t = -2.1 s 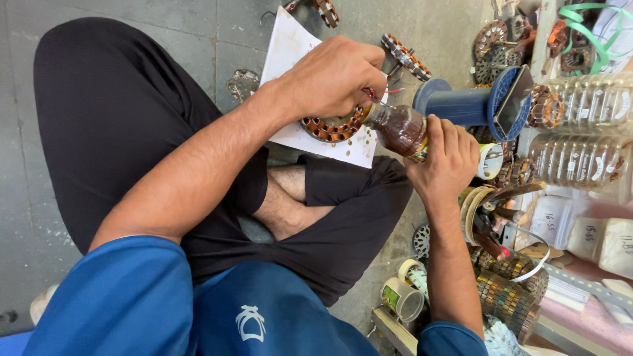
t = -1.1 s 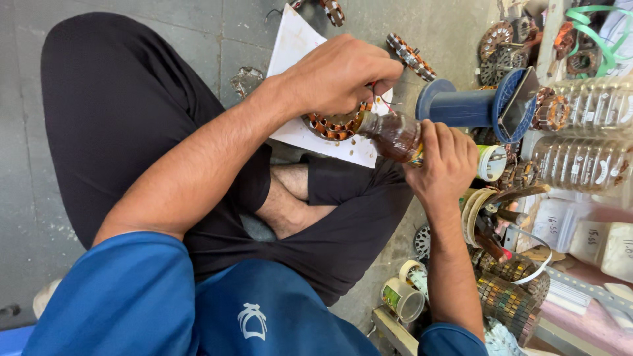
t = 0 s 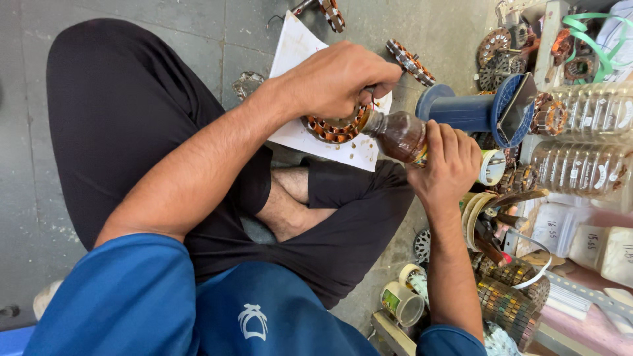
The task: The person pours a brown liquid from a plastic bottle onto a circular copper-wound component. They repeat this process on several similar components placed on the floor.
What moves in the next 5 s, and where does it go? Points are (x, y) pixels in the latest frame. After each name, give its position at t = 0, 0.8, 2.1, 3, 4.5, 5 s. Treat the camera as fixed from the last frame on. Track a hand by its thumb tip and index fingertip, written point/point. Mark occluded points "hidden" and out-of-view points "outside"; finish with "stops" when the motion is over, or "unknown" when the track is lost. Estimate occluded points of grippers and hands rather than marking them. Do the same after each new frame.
plastic bottle of brown liquid: (411, 139) (412, 136) (411, 139) (408, 137) (388, 150) (407, 145)
right hand: (413, 151)/(429, 120) (418, 149)/(432, 120) (414, 150)/(429, 124) (415, 146)/(430, 120) (402, 160)/(413, 133) (409, 157)/(426, 131)

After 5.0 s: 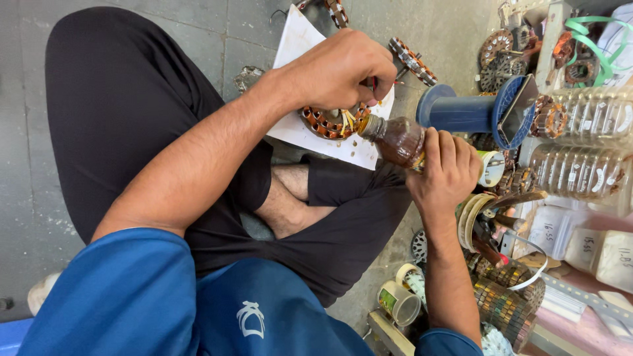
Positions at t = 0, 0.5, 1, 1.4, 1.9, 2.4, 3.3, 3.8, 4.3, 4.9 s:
left hand: (370, 100)/(375, 90) (366, 99)/(375, 93) (363, 100)/(377, 95) (357, 97)/(372, 98) (367, 98)/(379, 94) (369, 103)/(376, 92) (366, 102)/(376, 97) (362, 97)/(373, 100) (359, 96)/(370, 103) (372, 103)/(379, 86)
right hand: (411, 156)/(429, 130) (415, 156)/(429, 130) (422, 156)/(430, 128) (424, 151)/(435, 126) (419, 157)/(429, 128) (426, 149)/(436, 123) (420, 151)/(429, 126) (420, 154)/(430, 127) (422, 151)/(432, 127) (414, 155)/(426, 128)

